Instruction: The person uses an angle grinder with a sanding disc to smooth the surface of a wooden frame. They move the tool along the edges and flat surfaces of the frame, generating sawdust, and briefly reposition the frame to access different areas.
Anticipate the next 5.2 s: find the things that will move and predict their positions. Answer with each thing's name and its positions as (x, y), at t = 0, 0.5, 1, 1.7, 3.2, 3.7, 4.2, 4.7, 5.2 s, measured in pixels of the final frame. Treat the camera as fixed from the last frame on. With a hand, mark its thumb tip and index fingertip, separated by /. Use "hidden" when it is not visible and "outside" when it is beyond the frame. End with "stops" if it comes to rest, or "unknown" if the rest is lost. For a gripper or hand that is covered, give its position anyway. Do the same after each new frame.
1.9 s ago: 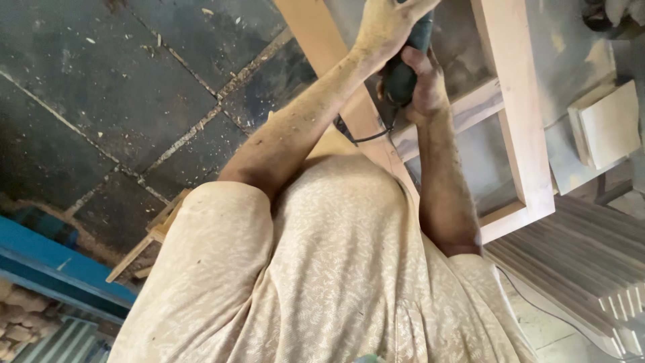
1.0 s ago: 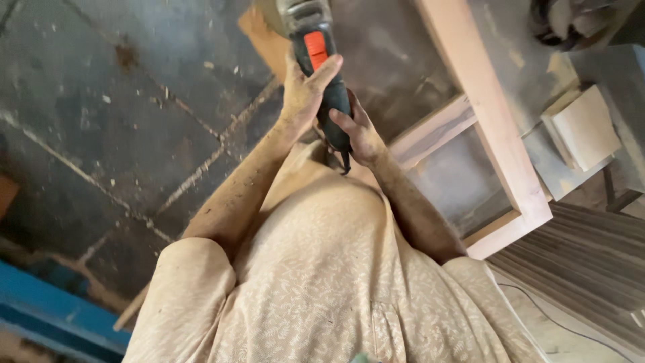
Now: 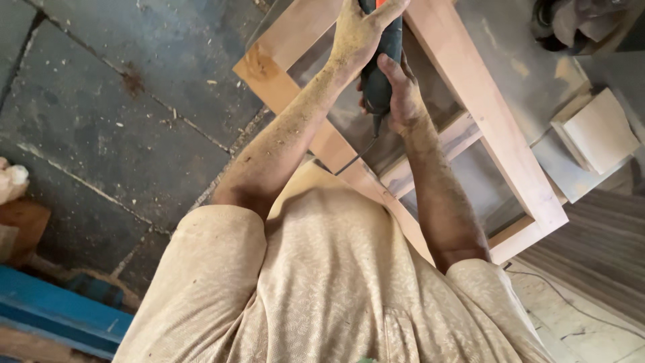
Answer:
angle grinder: (384, 35) (323, 102) (288, 153) (350, 202) (342, 175) (348, 160) (328, 131) (377, 80) (382, 81)
left hand: (401, 0)/outside (328, 68)/(320, 69) (299, 149)/(275, 131) (374, 223)/(318, 183) (363, 193)/(318, 158) (370, 173)/(320, 140) (345, 131)/(313, 110) (401, 78)/(369, 57) (407, 53)/(397, 55)
right hand: (384, 57)/(371, 55) (321, 118)/(318, 107) (303, 190)/(300, 169) (372, 248)/(362, 220) (364, 223)/(354, 211) (366, 205)/(356, 200) (342, 172)/(336, 161) (388, 121)/(374, 122) (388, 95)/(369, 101)

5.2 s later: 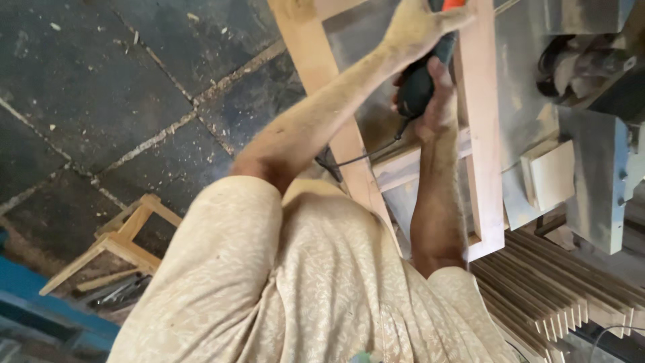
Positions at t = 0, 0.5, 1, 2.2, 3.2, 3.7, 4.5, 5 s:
angle grinder: (431, 45) (359, 69) (348, 91) (343, 148) (447, 34) (311, 47) (379, 156) (350, 83)
left hand: (470, 20)/(453, 22) (380, 62)/(350, 35) (367, 95)/(340, 68) (370, 170)/(336, 138) (477, 25)/outside (331, 44)/(300, 12) (397, 183)/(370, 141) (378, 102)/(340, 64)
right hand: (437, 61)/(410, 65) (361, 110)/(346, 108) (351, 137)/(338, 134) (351, 202)/(353, 166) (443, 69)/(415, 68) (320, 95)/(313, 75) (378, 210)/(369, 186) (358, 144)/(349, 125)

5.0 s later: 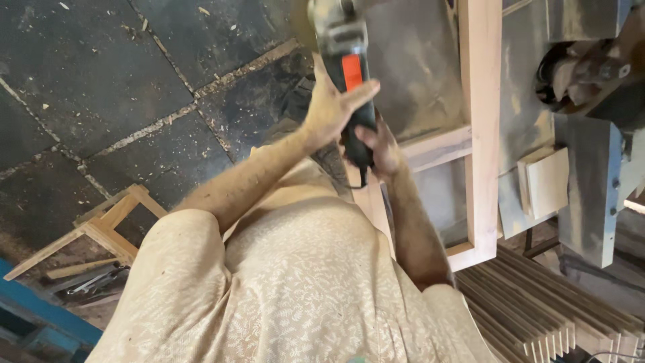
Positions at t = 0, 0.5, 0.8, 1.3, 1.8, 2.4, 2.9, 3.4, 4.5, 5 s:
angle grinder: (349, 73) outside outside (414, 23) (464, 122) (471, 147) outside outside outside outside
left hand: (375, 87)/(340, 55) outside outside (439, 21)/outside (472, 146)/(470, 101) (489, 160)/(491, 123) outside outside outside outside
right hand: (358, 130)/(350, 116) outside outside (399, 54)/(398, 45) (434, 154)/(428, 146) (439, 173)/(420, 160) outside outside outside outside

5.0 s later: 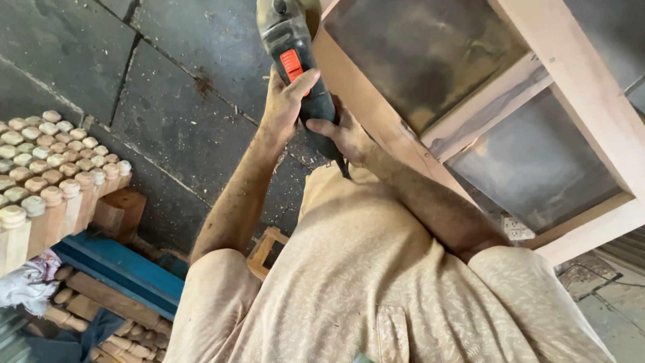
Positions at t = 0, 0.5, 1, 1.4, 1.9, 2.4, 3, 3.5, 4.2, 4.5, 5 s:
angle grinder: (298, 69) outside (462, 20) (412, 57) (389, 74) (390, 98) (465, 148) (440, 82) (469, 157) (453, 111) (506, 24)
left hand: (315, 73)/(304, 60) outside outside (424, 16)/(419, 15) (402, 60)/(370, 46) (409, 95)/(379, 81) (496, 168)/(436, 124) (467, 77)/(426, 64) (499, 176)/(429, 135) (480, 120)/(429, 91) (541, 10)/outside
right hand: (311, 124)/(315, 100) (439, 46)/(434, 38) (461, 36)/(449, 33) (414, 71)/(405, 66) (394, 109)/(389, 94) (402, 144)/(393, 132) (481, 201)/(468, 183) (459, 123)/(443, 129) (485, 209)/(470, 193) (471, 160)/(458, 151) (514, 65)/(489, 76)

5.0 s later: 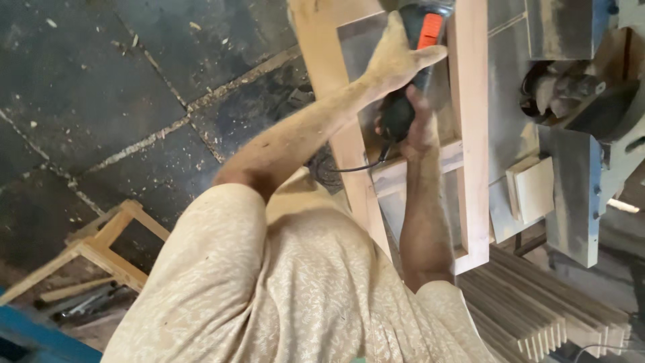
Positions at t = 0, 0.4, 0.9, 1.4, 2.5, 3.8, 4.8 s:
angle grinder: (416, 48) (442, 49) (348, 61) (352, 122) (355, 82) (369, 81) (362, 108)
left hand: (443, 49)/(408, 18) (483, 21)/(461, 7) (370, 56)/(328, 18) (373, 140)/(338, 101) (378, 88)/(341, 51) (390, 92)/(359, 60) (384, 128)/(352, 87)
right hand: (413, 86)/(391, 89) (450, 57)/(419, 62) (349, 102)/(335, 102) (354, 173)/(347, 159) (362, 132)/(348, 124) (374, 130)/(361, 127) (364, 160)/(351, 151)

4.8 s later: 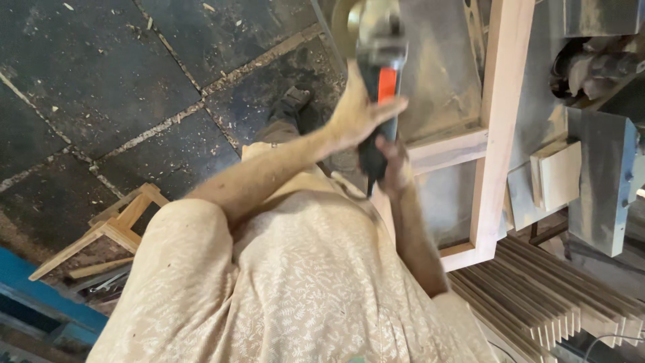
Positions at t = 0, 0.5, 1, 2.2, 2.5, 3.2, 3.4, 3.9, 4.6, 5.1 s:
angle grinder: (381, 83) (376, 103) (435, 9) (355, 41) (382, 99) outside outside outside outside outside
left hand: (404, 103)/(371, 61) (397, 124)/(367, 75) (457, 26)/outside (378, 50)/(352, 20) (407, 121)/(380, 77) outside outside outside outside outside
right hand: (381, 138)/(367, 130) (372, 158)/(373, 135) (424, 64)/(404, 61) (355, 97)/(350, 79) (379, 158)/(375, 136) outside outside outside (377, 5)/outside outside

